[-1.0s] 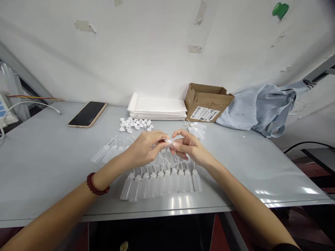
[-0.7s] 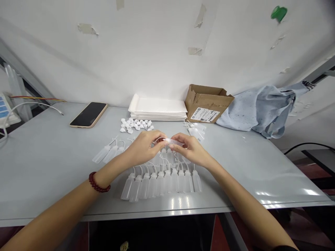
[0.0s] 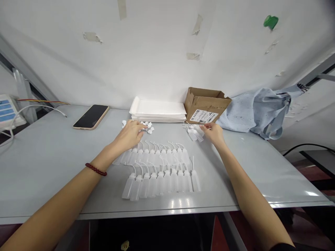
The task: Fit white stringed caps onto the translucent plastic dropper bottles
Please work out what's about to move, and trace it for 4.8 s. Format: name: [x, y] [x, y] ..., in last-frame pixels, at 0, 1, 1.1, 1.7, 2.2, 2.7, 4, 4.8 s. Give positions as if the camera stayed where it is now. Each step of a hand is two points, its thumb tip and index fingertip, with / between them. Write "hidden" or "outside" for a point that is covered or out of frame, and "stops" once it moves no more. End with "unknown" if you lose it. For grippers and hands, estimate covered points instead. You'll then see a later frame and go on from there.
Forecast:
translucent dropper bottle: [195, 182] [195, 182] [196, 181] [186, 154] [170, 139] [170, 140] stops
small white cap: hidden [152, 133] [154, 134] [163, 138] [160, 134] [163, 137] [164, 142] [164, 140]
left hand: [143, 131]/[148, 129] [153, 133]/[155, 132] [154, 134]/[156, 133] [165, 140]/[165, 138] [164, 136]/[164, 135] [165, 137]/[165, 139] [166, 139]/[165, 144] [167, 138]/[167, 136]
right hand: [201, 126]/[202, 127] [198, 189]/[194, 170] [195, 195]/[191, 170] [187, 164]/[180, 142] [167, 142]/[162, 136] [168, 144]/[165, 138] [164, 146]/[166, 143] [165, 145]/[169, 141]

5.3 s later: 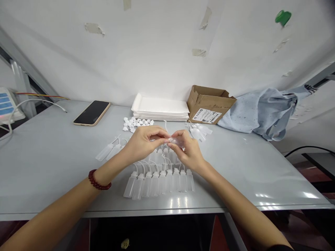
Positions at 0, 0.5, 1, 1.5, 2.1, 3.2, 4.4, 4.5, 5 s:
right hand: [169, 144]/[173, 139] [170, 143]/[174, 139] [170, 145]/[172, 140] [170, 145]/[172, 139] [173, 139]/[170, 136] [174, 135]/[174, 148] stops

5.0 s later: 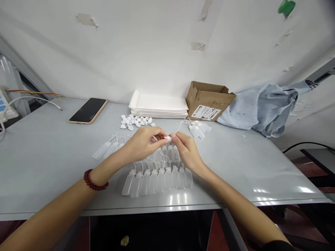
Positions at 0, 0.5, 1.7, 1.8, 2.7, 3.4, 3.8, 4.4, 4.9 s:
translucent dropper bottle: [172, 141] [173, 142] [177, 144] [177, 144] [195, 122] [198, 128] stops
small white cap: [167, 139] [169, 140] [173, 142] [172, 142] [191, 116] hidden hidden hidden hidden
left hand: [171, 139]/[170, 141] [172, 141]/[169, 147] [173, 143]/[171, 146] [173, 141]/[169, 148] [150, 125]/[153, 125] [150, 129]/[154, 132] [148, 130]/[151, 135] [145, 131]/[151, 133] [145, 131]/[150, 134]
right hand: [173, 134]/[173, 147] [173, 133]/[172, 146] [171, 134]/[175, 140] [171, 132]/[173, 140] [195, 123]/[193, 118] [196, 131]/[197, 127] [187, 148]/[188, 146] [189, 160]/[184, 147] [188, 155]/[185, 142]

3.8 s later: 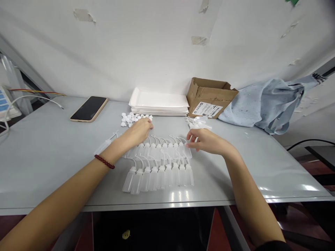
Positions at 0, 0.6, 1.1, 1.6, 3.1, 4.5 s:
translucent dropper bottle: [188, 151] [188, 147] [187, 145] [182, 128] [179, 135] [178, 139]
small white cap: hidden hidden [152, 127] [158, 126] [173, 131] [172, 136]
left hand: [148, 128]/[151, 133] [145, 129]/[152, 131] [146, 129]/[151, 132] [157, 128]/[158, 126] [173, 131]/[174, 131] [174, 134]/[172, 141]
right hand: [188, 145]/[189, 143] [189, 158]/[185, 145] [188, 153]/[186, 140] [185, 138]/[180, 119] [175, 135]/[173, 132] [175, 140]/[174, 137]

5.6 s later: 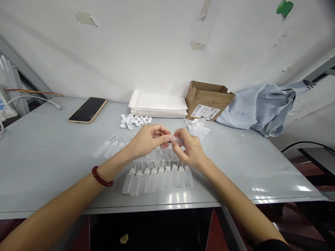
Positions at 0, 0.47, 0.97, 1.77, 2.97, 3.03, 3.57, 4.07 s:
translucent dropper bottle: [178, 141] [176, 141] [176, 141] [176, 140] [174, 140] [175, 140] [175, 138] [202, 119]
left hand: [174, 136]/[171, 139] [173, 136]/[168, 148] [172, 135]/[166, 148] [172, 136]/[165, 149] [172, 135]/[171, 143] [172, 136]/[171, 143] [169, 136]/[170, 139] [146, 121]/[147, 121]
right hand: [174, 142]/[175, 139] [172, 143]/[172, 138] [171, 143]/[172, 137] [169, 143]/[167, 133] [168, 142]/[169, 135] [168, 142]/[168, 135] [170, 140]/[171, 134] [201, 120]/[201, 114]

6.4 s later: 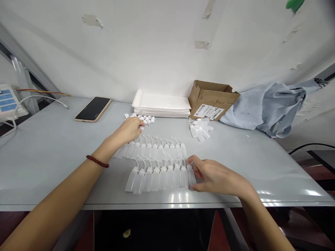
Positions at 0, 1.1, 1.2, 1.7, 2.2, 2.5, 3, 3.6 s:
translucent dropper bottle: [192, 176] [176, 136] [176, 135] [178, 138] [179, 139] [180, 140] [179, 141] [178, 142]
small white cap: [142, 128] [169, 130] [167, 129] [171, 132] [173, 133] [174, 134] [174, 139] [171, 141]
left hand: [141, 128]/[144, 129] [174, 134]/[176, 130] [173, 132]/[175, 129] [175, 135]/[175, 135] [175, 135]/[178, 135] [176, 136]/[176, 135] [176, 138]/[174, 140] [177, 141]/[172, 144]
right hand: [194, 188]/[189, 169] [172, 134]/[170, 136] [172, 134]/[171, 136] [176, 137]/[174, 139] [179, 137]/[177, 141] [178, 136]/[177, 139] [178, 138]/[178, 140] [175, 143]/[176, 142]

